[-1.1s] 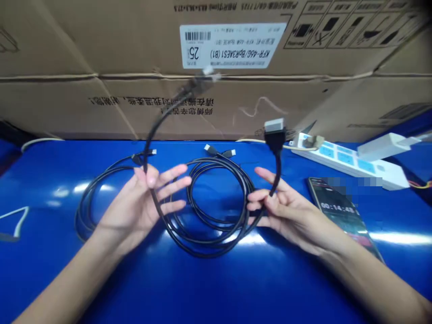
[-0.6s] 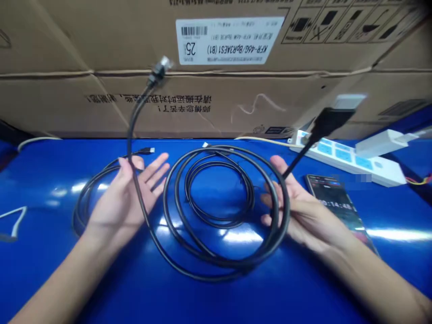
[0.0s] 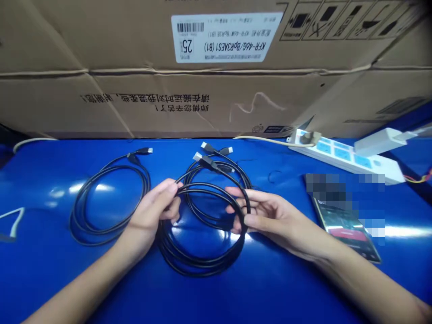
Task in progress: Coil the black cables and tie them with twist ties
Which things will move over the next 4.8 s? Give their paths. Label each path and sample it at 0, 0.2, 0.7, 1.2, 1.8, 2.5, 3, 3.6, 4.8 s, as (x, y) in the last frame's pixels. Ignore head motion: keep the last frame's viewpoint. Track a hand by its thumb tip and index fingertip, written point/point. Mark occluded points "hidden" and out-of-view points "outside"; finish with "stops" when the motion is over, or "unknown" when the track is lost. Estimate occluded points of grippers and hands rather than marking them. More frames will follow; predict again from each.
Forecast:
black HDMI cable: (204, 225) (201, 234) (197, 224) (189, 208) (189, 207) (190, 204) (208, 210) (209, 222) (206, 223)
black twist tie: (274, 176) (274, 176) (274, 176) (265, 175) (270, 180) (227, 219) hidden hidden (272, 239)
left hand: (177, 183)/(185, 194) (179, 196)/(173, 171) (220, 258)/(212, 246) (208, 237)/(200, 240) (208, 233)/(204, 231) (215, 228)/(213, 233) (228, 252)/(245, 239) (234, 265)/(234, 228) (253, 247)/(253, 236)
right hand: (241, 218)/(223, 191) (232, 220)/(218, 193) (280, 172)/(269, 167) (274, 174)/(271, 175) (279, 175)/(276, 181) (229, 210)/(225, 214) (231, 224)/(219, 212) (234, 256)/(231, 258) (249, 233)/(244, 218)

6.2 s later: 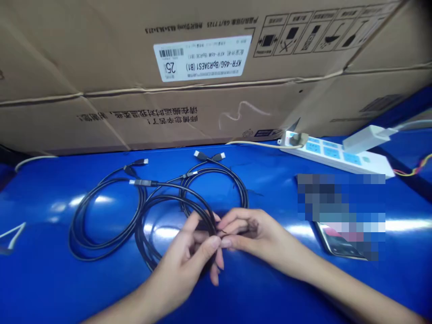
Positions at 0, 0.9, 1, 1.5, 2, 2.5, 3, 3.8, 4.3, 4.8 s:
black twist tie: (221, 236) (223, 235) (222, 230) (221, 228) (226, 233) (225, 230) (220, 226) (224, 235) (223, 234) (223, 231)
left hand: (222, 233)/(223, 228) (223, 239)/(228, 224) (222, 235)/(226, 220) (221, 233)/(221, 219) (228, 244)/(231, 229) (229, 240)/(231, 221) (220, 229)/(221, 207) (224, 238)/(225, 212) stops
right hand: (218, 242)/(218, 233) (238, 237)/(224, 239) (230, 234)/(222, 231) (221, 230)/(219, 229) (221, 230)/(224, 238) (226, 229)/(227, 243) (231, 233)/(219, 232) (227, 237)/(226, 234) (221, 237)/(231, 246) (222, 234)/(220, 235)

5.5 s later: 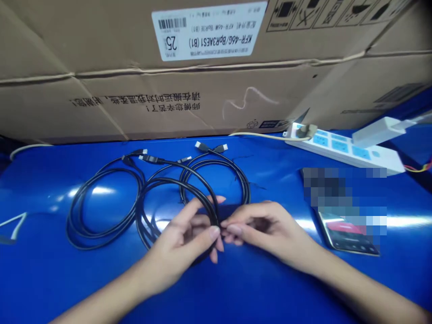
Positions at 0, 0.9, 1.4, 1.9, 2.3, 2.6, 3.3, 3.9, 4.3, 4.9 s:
black HDMI cable: (177, 218) (178, 225) (172, 225) (176, 233) (178, 234) (163, 236) (156, 257) (157, 248) (153, 244) (165, 243)
black twist tie: (246, 157) (246, 157) hidden hidden hidden (250, 163) (144, 284) (165, 297) hidden hidden
left hand: (221, 227)/(223, 200) (228, 239)/(229, 220) (217, 223)/(214, 212) (128, 228)/(122, 230) (137, 231)/(136, 234) (129, 232)/(136, 220) unknown
right hand: (226, 234)/(223, 237) (236, 241)/(228, 242) (263, 176)/(256, 174) (262, 179)/(236, 162) (244, 168)/(232, 166) (258, 164)/(252, 166) (167, 279)/(171, 274) (176, 282)/(177, 281) (188, 295)/(177, 272) (178, 282)/(195, 283)

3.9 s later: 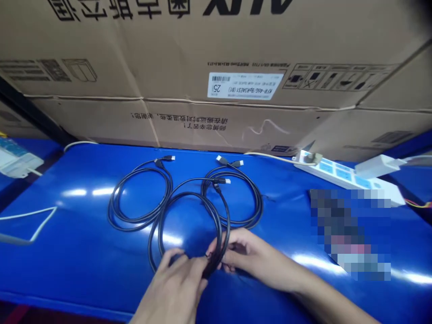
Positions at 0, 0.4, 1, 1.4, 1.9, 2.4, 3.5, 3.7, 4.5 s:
black HDMI cable: (189, 232) (188, 227) (195, 230) (189, 231) (195, 233) (183, 211) (185, 211) (185, 214) (186, 217)
black twist tie: (209, 256) hidden hidden hidden (234, 245) (223, 224) (226, 226) (225, 235) (227, 234)
left hand: (198, 275)/(212, 267) (202, 271)/(210, 257) (204, 272)/(211, 276) (198, 268)/(203, 268) (232, 236)/(230, 212) (219, 226)/(217, 205) (218, 223)/(218, 204) (222, 234)/(223, 209) (225, 238)/(220, 209)
right hand: (212, 253)/(206, 259) (223, 261)/(209, 250) (216, 250)/(223, 261) (212, 265)/(206, 252) (227, 263)/(211, 248) (224, 222)/(216, 214) (226, 237)/(222, 233) (221, 247)/(225, 237) (221, 244)/(230, 251)

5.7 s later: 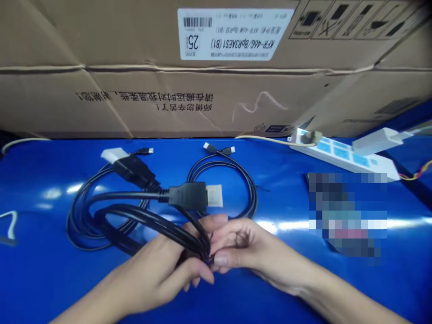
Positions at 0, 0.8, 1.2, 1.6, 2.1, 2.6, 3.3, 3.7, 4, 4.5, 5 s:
black HDMI cable: (152, 225) (161, 227) (160, 220) (155, 223) (161, 220) (160, 224) (154, 217) (154, 217) (152, 218) (155, 223) (143, 223)
black twist tie: hidden hidden hidden hidden hidden (101, 220) (100, 220) (98, 221) (90, 227) hidden hidden
black twist tie: (212, 259) (216, 272) (216, 251) (211, 258) (222, 266) (216, 273) (212, 250) (215, 240) (212, 239) (210, 253) (208, 260)
left hand: (205, 263)/(220, 263) (213, 270)/(224, 278) (209, 245)/(205, 200) (211, 259)/(220, 218) (205, 251)/(206, 200) (211, 265)/(225, 230) (205, 245)/(197, 196) (205, 243)/(197, 195) (205, 238)/(198, 194) (198, 243)/(196, 197) (197, 244)/(187, 194)
right hand: (214, 265)/(207, 245) (218, 299)/(211, 257) (219, 255)/(213, 257) (215, 257)/(211, 269) (221, 269)/(209, 263) (218, 291)/(211, 258) (212, 248)/(209, 239) (216, 246)/(211, 220) (217, 243)/(217, 227) (213, 269)/(216, 251) (209, 267)/(213, 263)

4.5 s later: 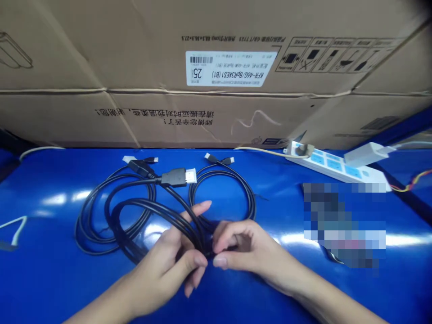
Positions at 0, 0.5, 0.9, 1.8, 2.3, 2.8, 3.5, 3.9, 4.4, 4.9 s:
black HDMI cable: (158, 229) (147, 230) (165, 241) (188, 222) (223, 204) stops
black HDMI cable: (115, 210) (115, 210) (115, 210) (115, 210) (115, 207) (137, 226) (174, 250) stops
black twist tie: (211, 256) (209, 262) (217, 276) hidden hidden hidden hidden hidden hidden hidden
left hand: (200, 246)/(198, 204) (199, 247)/(190, 202) (213, 280)/(226, 239) (231, 250)/(238, 207) (129, 199)/(137, 207) (170, 219)/(171, 228) (214, 248)/(217, 233) (214, 247)/(215, 232) (217, 249)/(215, 236) (210, 242)/(211, 226)
right hand: (214, 270)/(216, 255) (211, 269)/(214, 266) (210, 293)/(214, 274) (228, 244)/(212, 225) (240, 193)/(239, 186) (216, 243)/(211, 237) (227, 258)/(220, 256) (226, 259)/(220, 260) (220, 252)/(218, 253) (228, 250)/(223, 252)

